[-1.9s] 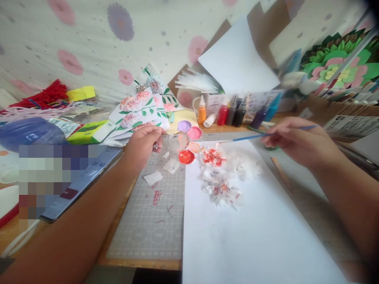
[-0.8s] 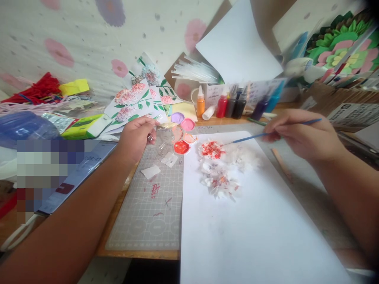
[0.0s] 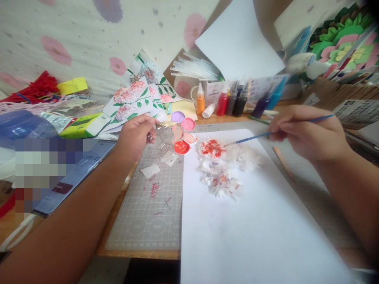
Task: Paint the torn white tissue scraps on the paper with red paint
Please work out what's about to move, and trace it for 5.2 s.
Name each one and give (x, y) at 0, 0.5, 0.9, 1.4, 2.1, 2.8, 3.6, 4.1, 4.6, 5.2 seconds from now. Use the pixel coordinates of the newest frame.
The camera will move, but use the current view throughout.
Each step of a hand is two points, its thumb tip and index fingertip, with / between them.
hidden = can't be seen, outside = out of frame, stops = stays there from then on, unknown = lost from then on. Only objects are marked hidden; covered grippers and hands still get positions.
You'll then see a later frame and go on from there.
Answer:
blue paintbrush: (274, 133) (269, 124) (262, 126) (280, 123) (271, 122) (257, 123) (285, 115) (275, 124) (288, 119) (278, 125)
right hand: (277, 127)/(276, 130) (285, 102)/(279, 118) (273, 112)/(267, 121) (289, 97)/(289, 116) (279, 101)/(276, 118) (270, 111)/(263, 122) (309, 90)/(292, 113) (289, 103)/(280, 123) (303, 94)/(293, 117) (288, 106)/(280, 123)

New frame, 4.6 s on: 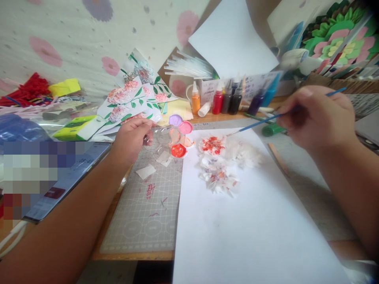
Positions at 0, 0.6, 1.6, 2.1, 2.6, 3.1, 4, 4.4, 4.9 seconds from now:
blue paintbrush: (281, 115) (272, 122) (322, 107) (309, 96) (301, 97) (250, 127) (252, 126) (258, 123) (268, 115)
right hand: (295, 89)/(286, 113) (280, 102)/(274, 120) (333, 78)/(331, 98) (356, 63)/(319, 90) (337, 73)/(312, 94) (254, 118)/(260, 122) (257, 119)/(261, 121) (261, 116)/(264, 119) (277, 106)/(280, 108)

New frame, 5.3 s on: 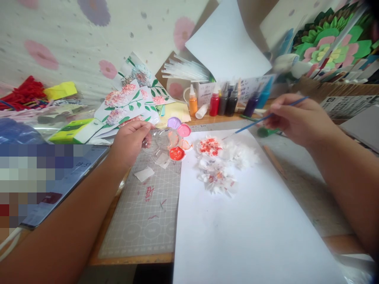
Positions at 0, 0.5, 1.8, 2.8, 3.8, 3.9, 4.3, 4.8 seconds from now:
blue paintbrush: (265, 118) (262, 120) (264, 117) (246, 128) (247, 122) (243, 125) (243, 134) (249, 144)
clear plastic paint palette: (171, 142) (171, 142) (173, 144) (179, 147) (182, 156) (182, 158) (184, 158) (185, 160)
left hand: (151, 127)/(154, 130) (150, 127)/(154, 130) (153, 128)/(156, 130) (160, 130)/(163, 133) (164, 135)/(169, 138) (164, 135)/(169, 138) (165, 136)/(170, 139) (168, 136)/(171, 140)
right hand: (269, 108)/(274, 111) (268, 110)/(272, 112) (280, 104)/(277, 110) (264, 118)/(260, 123) (264, 111)/(260, 117) (265, 111)/(259, 118) (260, 120)/(254, 129) (271, 123)/(263, 135)

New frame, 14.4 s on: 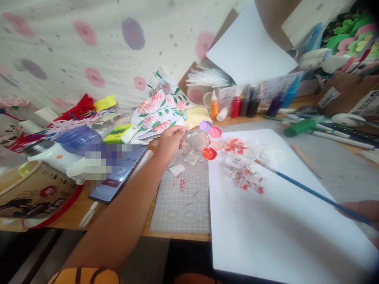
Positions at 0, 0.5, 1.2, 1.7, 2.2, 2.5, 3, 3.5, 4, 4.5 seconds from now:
blue paintbrush: hidden (298, 136) (278, 140) (277, 140) (273, 143) (275, 145) (279, 139) (282, 139) (279, 141) (285, 139)

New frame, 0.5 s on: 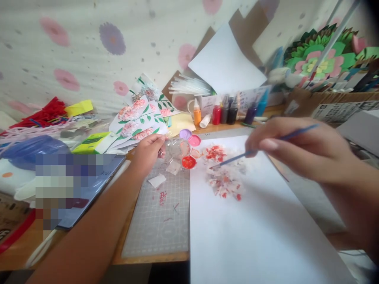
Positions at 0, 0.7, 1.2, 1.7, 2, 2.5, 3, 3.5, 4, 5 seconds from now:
blue paintbrush: (261, 149) (248, 151) (247, 151) (245, 153) (246, 155) (249, 150) stops
right hand: (259, 146)/(252, 156) (256, 140)/(250, 149) (255, 139)/(253, 146) (250, 145)/(247, 152) (252, 148)/(248, 156) (255, 142)/(251, 148) (257, 143)/(253, 150) (255, 144)/(251, 152) stops

